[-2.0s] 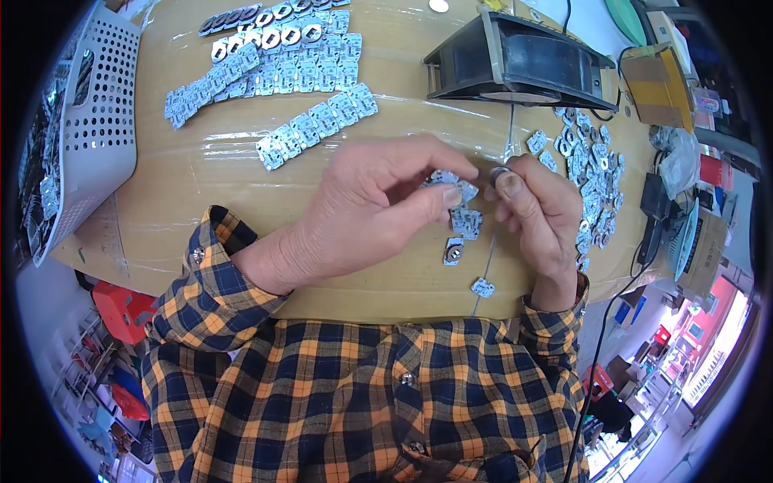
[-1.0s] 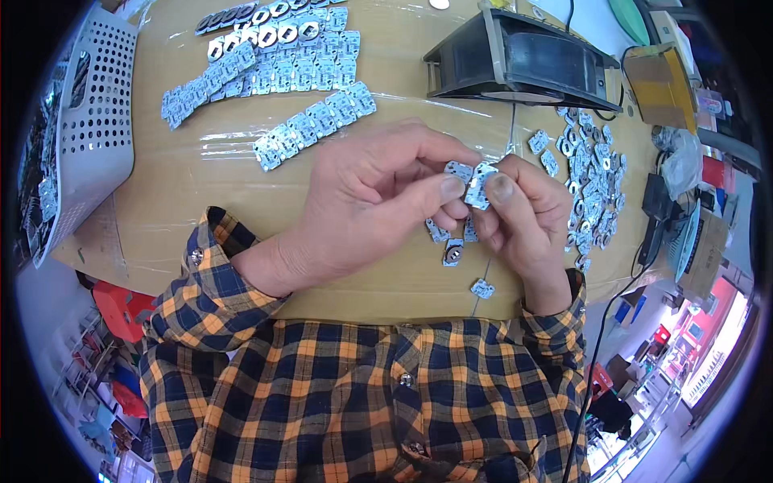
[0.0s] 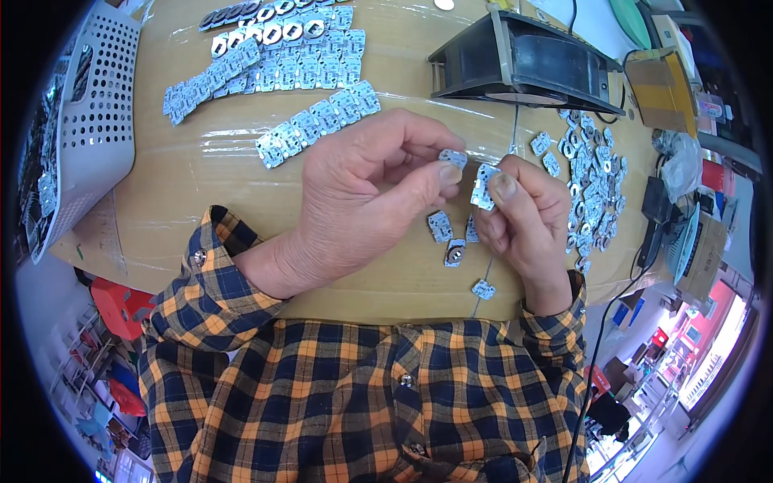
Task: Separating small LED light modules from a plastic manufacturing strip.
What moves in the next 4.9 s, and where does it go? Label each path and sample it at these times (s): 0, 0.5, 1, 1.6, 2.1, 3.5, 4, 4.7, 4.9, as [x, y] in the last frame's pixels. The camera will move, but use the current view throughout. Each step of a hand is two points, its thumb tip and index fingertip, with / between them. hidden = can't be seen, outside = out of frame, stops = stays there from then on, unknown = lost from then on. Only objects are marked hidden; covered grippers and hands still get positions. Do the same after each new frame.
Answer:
short LED module strip piece: [453, 159] [441, 147] [440, 144] [443, 165] [444, 158] [451, 160] [446, 151] [438, 140] [446, 142]
small LED module: [486, 187] [473, 163] [470, 156] [472, 160] [487, 156] [476, 155] [477, 152] [485, 146] [486, 152]
left hand: [448, 176]/[458, 147] [438, 157]/[445, 132] [439, 154]/[443, 136] [450, 174]/[450, 176] [454, 170]/[454, 164] [460, 161]/[458, 177] unknown
right hand: [500, 174]/[494, 210] [485, 151]/[483, 188] [479, 151]/[476, 173] [475, 166]/[474, 176] [495, 147]/[488, 169] [482, 155]/[476, 180] [475, 159]/[481, 175] [493, 144]/[489, 171] [498, 145]/[493, 177]

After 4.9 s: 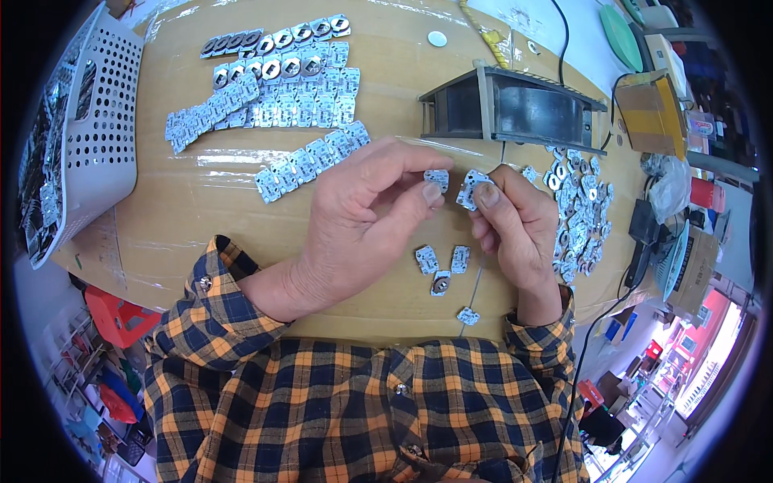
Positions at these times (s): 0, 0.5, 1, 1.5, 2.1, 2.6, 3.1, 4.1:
short LED module strip piece: [436, 180] [447, 195] [455, 206] [456, 213] [462, 216] [465, 206] [467, 206] hidden
small LED module: [473, 190] [468, 196] [456, 237] stops
pale blue LED module strip: [313, 159] [313, 159] [313, 159] [313, 159] [313, 159] [313, 159] [334, 166] [376, 180]
left hand: [432, 188]/[444, 167] [429, 196]/[448, 182] [435, 202]/[457, 190] [446, 212]/[458, 193] [445, 216]/[464, 195] [443, 221]/[444, 202] [398, 185]/[396, 161] [375, 180]/[381, 155]
right hand: [485, 183]/[480, 212] [477, 188]/[468, 218] [468, 203]/[471, 229] [478, 211]/[471, 226] [481, 203]/[473, 237] [480, 207]/[475, 219] [489, 202]/[488, 221] [494, 197]/[492, 219]

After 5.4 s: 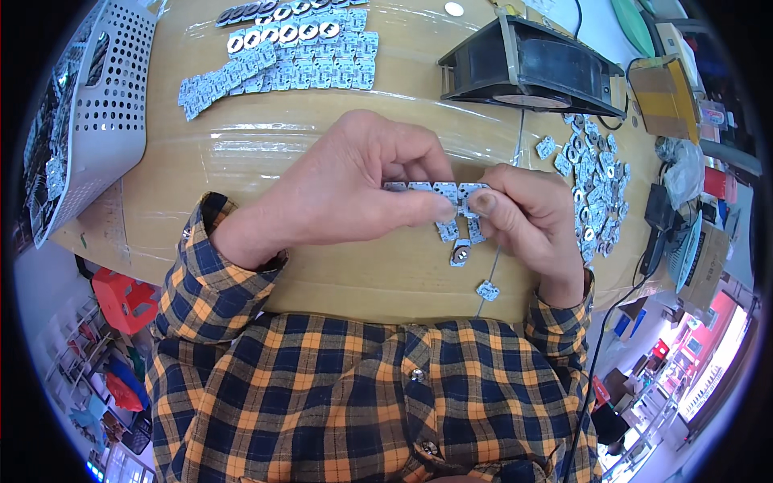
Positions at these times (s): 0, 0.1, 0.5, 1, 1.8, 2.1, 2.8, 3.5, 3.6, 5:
pale blue LED module strip: [435, 197] [437, 201] [429, 175] hidden hidden [460, 151] [442, 192] [447, 181] [449, 181] hidden
left hand: [445, 198]/[439, 189] [445, 210]/[443, 201] [444, 183]/[449, 171] [430, 175]/[454, 156] [434, 181]/[458, 163] [433, 166]/[458, 144] [445, 196]/[454, 187] [445, 181]/[468, 169] [444, 182]/[470, 170] [451, 189]/[481, 179]
right hand: [476, 197]/[481, 209] [476, 196]/[478, 221] [500, 157]/[494, 199] [492, 170]/[484, 191] [497, 167]/[490, 189] [495, 172]/[496, 191] [481, 196]/[488, 206] [507, 167]/[496, 199] [506, 167]/[495, 199] [512, 160]/[500, 188]

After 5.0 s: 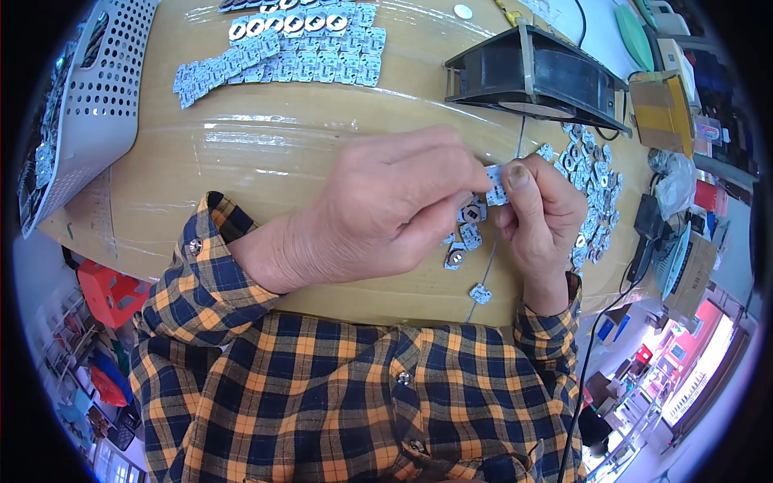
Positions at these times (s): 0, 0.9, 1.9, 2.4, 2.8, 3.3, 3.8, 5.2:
pale blue LED module strip: hidden [448, 192] [473, 179] [462, 153] [462, 158] [462, 165] [461, 177] [475, 170]
small LED module: hidden hidden [494, 184] [496, 161] [491, 171] [509, 175] hidden hidden
left hand: [452, 192]/[483, 183] [463, 190]/[475, 178] [447, 179]/[474, 164] [444, 162]/[461, 145] [449, 174]/[471, 161] [442, 168]/[469, 155] [454, 183]/[475, 174] [451, 171]/[476, 160]
right hand: [513, 165]/[498, 192] [480, 192]/[480, 198] [506, 175]/[495, 199] [501, 159]/[495, 178] [504, 160]/[491, 182] [518, 171]/[503, 182] [483, 187]/[480, 193] [501, 168]/[497, 203]

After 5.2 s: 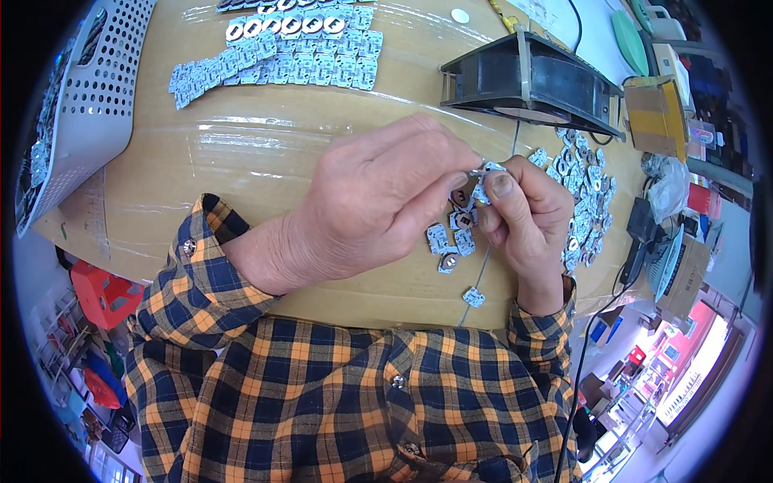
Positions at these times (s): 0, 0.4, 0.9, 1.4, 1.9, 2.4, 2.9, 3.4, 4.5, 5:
pale blue LED module strip: [471, 174] [466, 181] [461, 188] [459, 182] [467, 185] [469, 197] [465, 179] [465, 169] [463, 192] [471, 194]
small LED module: hidden hidden hidden hidden hidden [487, 207] [477, 199] [460, 209] [482, 199] [497, 203]
left hand: [447, 175]/[472, 164] [449, 188]/[472, 179] [445, 190]/[463, 180] [454, 196]/[474, 183] [451, 185]/[469, 167] [462, 192]/[472, 179] [439, 172]/[464, 163] [441, 171]/[461, 158] [447, 190]/[467, 183] [463, 192]/[471, 179]
right hand: [496, 172]/[491, 207] [495, 173]/[487, 196] [490, 196]/[489, 196] [501, 196]/[502, 198] [493, 193]/[487, 205] [495, 191]/[485, 217] [496, 185]/[482, 216] [470, 200]/[472, 222] [500, 183]/[488, 205] [507, 194]/[497, 215]

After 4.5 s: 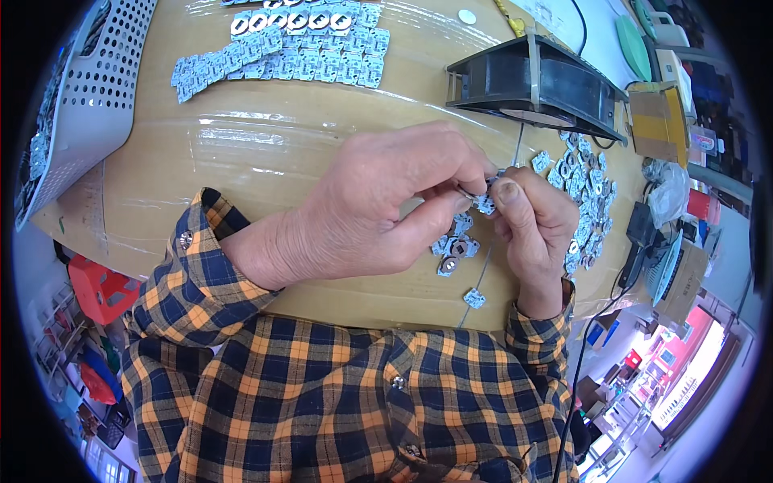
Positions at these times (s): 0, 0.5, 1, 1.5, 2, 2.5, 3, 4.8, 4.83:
pale blue LED module strip: [469, 193] [476, 196] [479, 203] [487, 205] [493, 185] [479, 187] hidden hidden hidden
small LED module: [487, 200] [502, 205] hidden hidden hidden hidden hidden hidden hidden
pale blue LED module strip: [316, 70] [316, 70] [316, 70] [316, 70] [316, 70] [316, 70] [316, 70] [409, 252] [411, 252]
small LED module with metal ring: [448, 264] [448, 264] [448, 264] [448, 264] [448, 264] [448, 264] [481, 266] hidden hidden
left hand: [453, 191]/[473, 184] [468, 193]/[476, 180] [473, 204]/[485, 184] [472, 199]/[490, 182] [464, 184]/[477, 163] [457, 207]/[460, 188] [494, 287]/[533, 204] [415, 276]/[429, 259] [415, 276]/[430, 261]
right hand: [505, 185]/[492, 207] [512, 196]/[501, 217] [496, 196]/[484, 216] [509, 192]/[488, 217] [518, 173]/[495, 202] [513, 172]/[497, 200] [667, 272]/[635, 288] [477, 251]/[459, 264] [480, 250]/[461, 265]

